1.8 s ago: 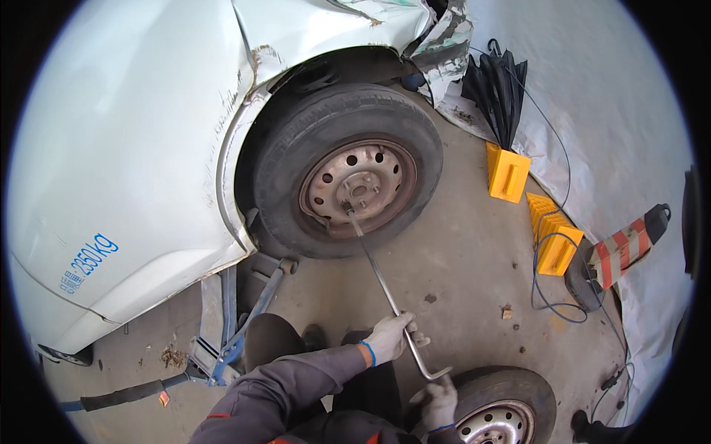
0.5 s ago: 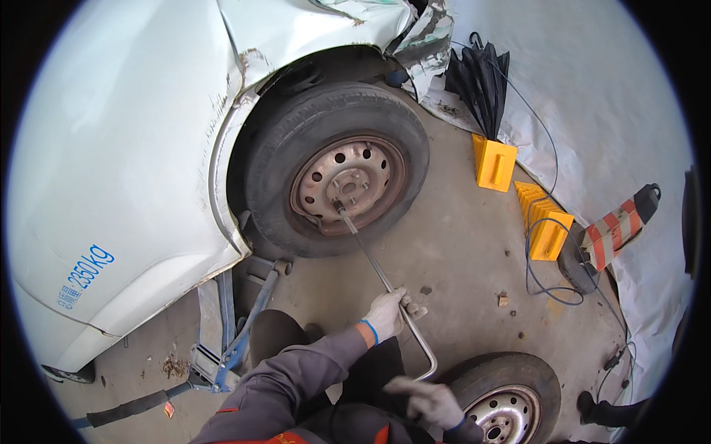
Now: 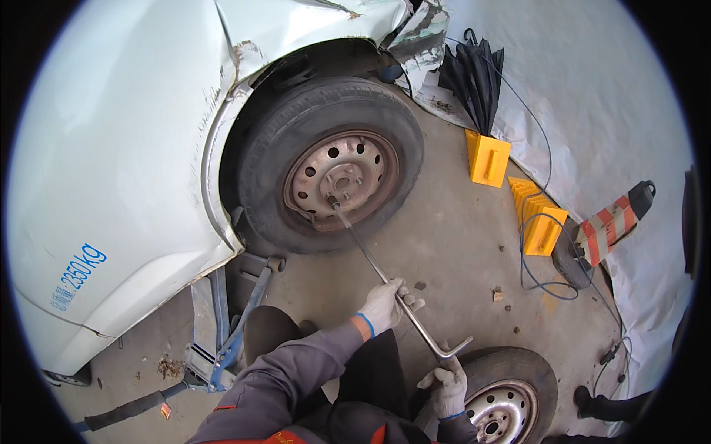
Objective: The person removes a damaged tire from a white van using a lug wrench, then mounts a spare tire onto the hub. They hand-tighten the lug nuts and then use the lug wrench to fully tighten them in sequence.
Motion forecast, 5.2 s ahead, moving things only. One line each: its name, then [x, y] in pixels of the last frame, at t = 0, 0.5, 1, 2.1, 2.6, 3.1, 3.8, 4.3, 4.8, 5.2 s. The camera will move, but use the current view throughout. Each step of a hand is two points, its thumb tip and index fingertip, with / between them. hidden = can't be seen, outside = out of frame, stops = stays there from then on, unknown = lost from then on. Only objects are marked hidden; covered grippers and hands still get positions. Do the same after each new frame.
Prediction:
L-shaped steel lug wrench: [389, 283] [387, 285] [379, 283] [375, 301] [349, 302] [356, 297] [373, 277] [399, 264] [416, 260] [415, 257]
left hand: [398, 284]/[402, 288] [395, 275]/[400, 280] [383, 272]/[390, 277] [390, 287]/[395, 293] [360, 288]/[369, 294] [365, 291]/[372, 296] [384, 279]/[382, 281] [408, 271]/[402, 267] [446, 295]/[446, 295] [447, 292]/[447, 297]
right hand: [434, 377]/[438, 350] [445, 367]/[444, 347] [412, 389]/[403, 373] [384, 392]/[385, 392] [384, 384]/[391, 380] [408, 375]/[412, 371] [394, 371]/[396, 356] [418, 350]/[410, 343] [444, 327]/[433, 328] [447, 325]/[437, 335]

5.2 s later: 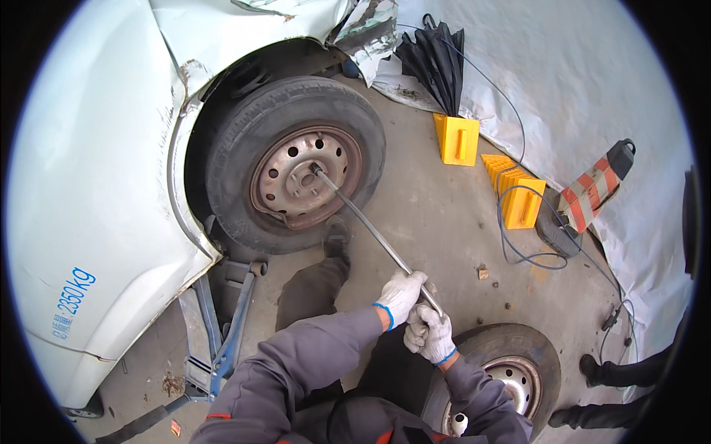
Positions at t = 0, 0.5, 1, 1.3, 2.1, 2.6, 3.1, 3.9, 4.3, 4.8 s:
left hand: [421, 274]/[423, 279] [418, 269]/[417, 268] [421, 261]/[418, 263] [418, 264]/[418, 266] [415, 262]/[417, 264] [418, 268]/[419, 269] [411, 265]/[417, 268] [413, 256]/[418, 261] [407, 259]/[409, 262] [402, 252]/[405, 256]
right hand: [423, 306]/[416, 317] [441, 303]/[444, 295] [455, 291]/[458, 281] [474, 288]/[467, 281] [414, 332]/[409, 323] [473, 284]/[478, 271] [454, 317]/[440, 302] [437, 333]/[424, 321] [470, 317]/[468, 293] [448, 331]/[443, 306]

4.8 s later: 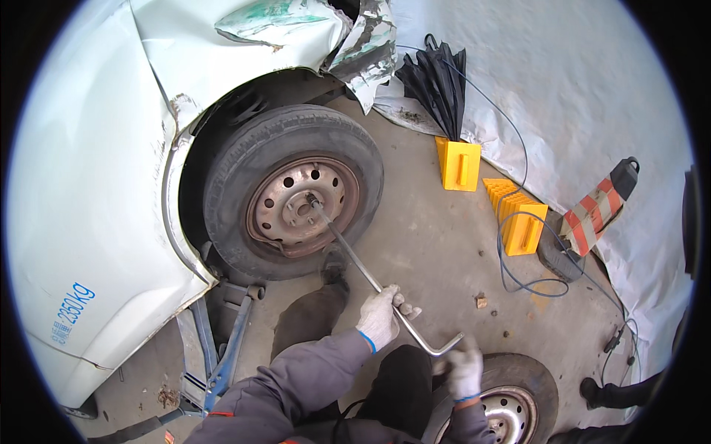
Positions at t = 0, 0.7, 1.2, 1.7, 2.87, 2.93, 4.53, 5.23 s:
L-shaped steel lug wrench: [378, 287] [374, 287] [374, 290] [373, 291] [463, 300] [464, 301] [459, 314] [459, 314]
left hand: [393, 287]/[396, 291] [379, 279]/[381, 281] [373, 270]/[378, 272] [367, 265]/[371, 268] [433, 338]/[424, 326] [434, 340]/[427, 328] [290, 212]/[286, 208] [294, 197]/[292, 195]
right hand: [437, 366]/[433, 340] [416, 385]/[399, 366] [430, 372]/[424, 346] [428, 364]/[418, 350] [438, 332]/[439, 332] [441, 331]/[442, 332] [343, 194]/[359, 192] [343, 176]/[358, 177]

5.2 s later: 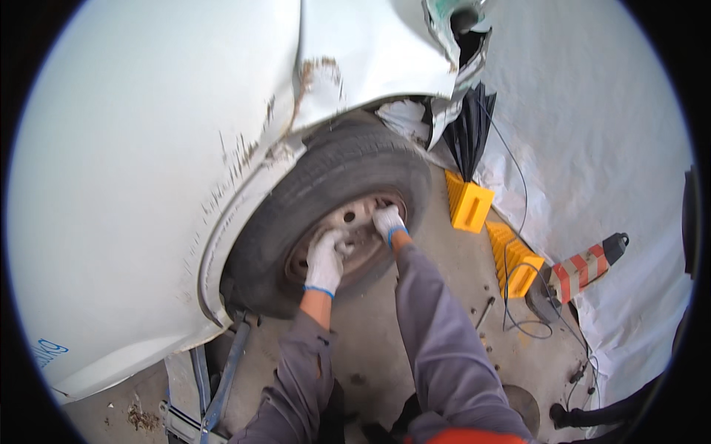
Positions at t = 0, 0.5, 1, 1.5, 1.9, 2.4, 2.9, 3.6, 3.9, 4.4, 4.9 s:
worn tire with bent rusty rim: [333, 224] [353, 288] [369, 374] [346, 410] outside outside outside outside outside outside hidden
left hand: [343, 232]/[341, 229] [376, 326]/[371, 327] [381, 426]/[377, 418] outside outside unknown
right hand: [378, 207]/[391, 209] [401, 326]/[399, 326] [427, 375]/[422, 374] [391, 423]/[389, 420] outside outside unknown

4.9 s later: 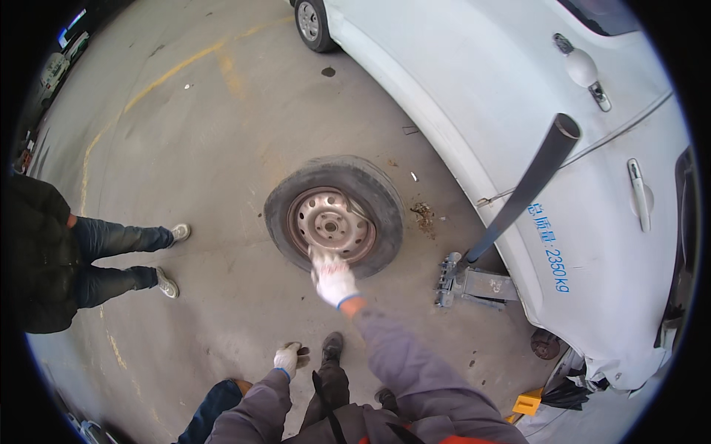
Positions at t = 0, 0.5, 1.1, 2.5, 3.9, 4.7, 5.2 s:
worn tire with bent rusty rim: [333, 218] [355, 194] stops
spare tire with silver rim: [430, 430] [430, 430] [430, 430] [423, 436] [437, 432] outside [451, 429]
left hand: [299, 341]/[303, 342] [335, 334]/[332, 341] [395, 358]/[391, 357] [447, 403]/[443, 411] [439, 443]/[442, 426] outside [455, 419]/[478, 408]
right hand: [320, 271]/[321, 248] [434, 394]/[432, 391] [401, 443]/[398, 442] [411, 440]/[406, 440] [428, 441]/[425, 437] outside outside

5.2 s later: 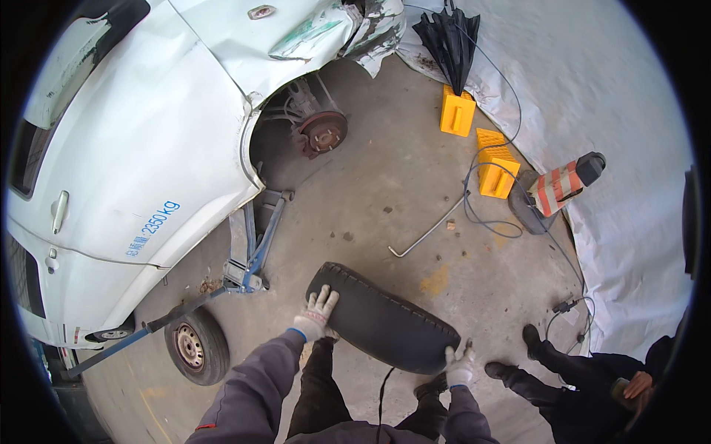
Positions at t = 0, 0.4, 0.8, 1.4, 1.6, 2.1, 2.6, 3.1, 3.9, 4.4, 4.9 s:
spare tire with silver rim: [384, 319] [336, 297] [309, 271] [301, 244] [310, 229] [345, 191] [358, 179] [339, 168] [331, 135] [335, 137] [334, 150]
left hand: [336, 333]/[335, 293] [321, 323]/[312, 280] [274, 261]/[266, 238] [274, 299]/[260, 290] [306, 293]/[281, 298] [361, 218]/[310, 230] [343, 201]/[311, 166] [299, 195]/[268, 183] [312, 131]/[281, 138] [330, 166]/[320, 157] [347, 153]/[341, 151]
right hand: [446, 352]/[468, 345] [360, 340]/[392, 331] [348, 318]/[375, 331] [312, 216]/[336, 194] [313, 206]/[332, 185] [385, 158]/[401, 157] [414, 196]/[427, 206] [366, 153]/[393, 154] [373, 103]/[385, 111] [368, 184]/[374, 187] [364, 184]/[366, 189]

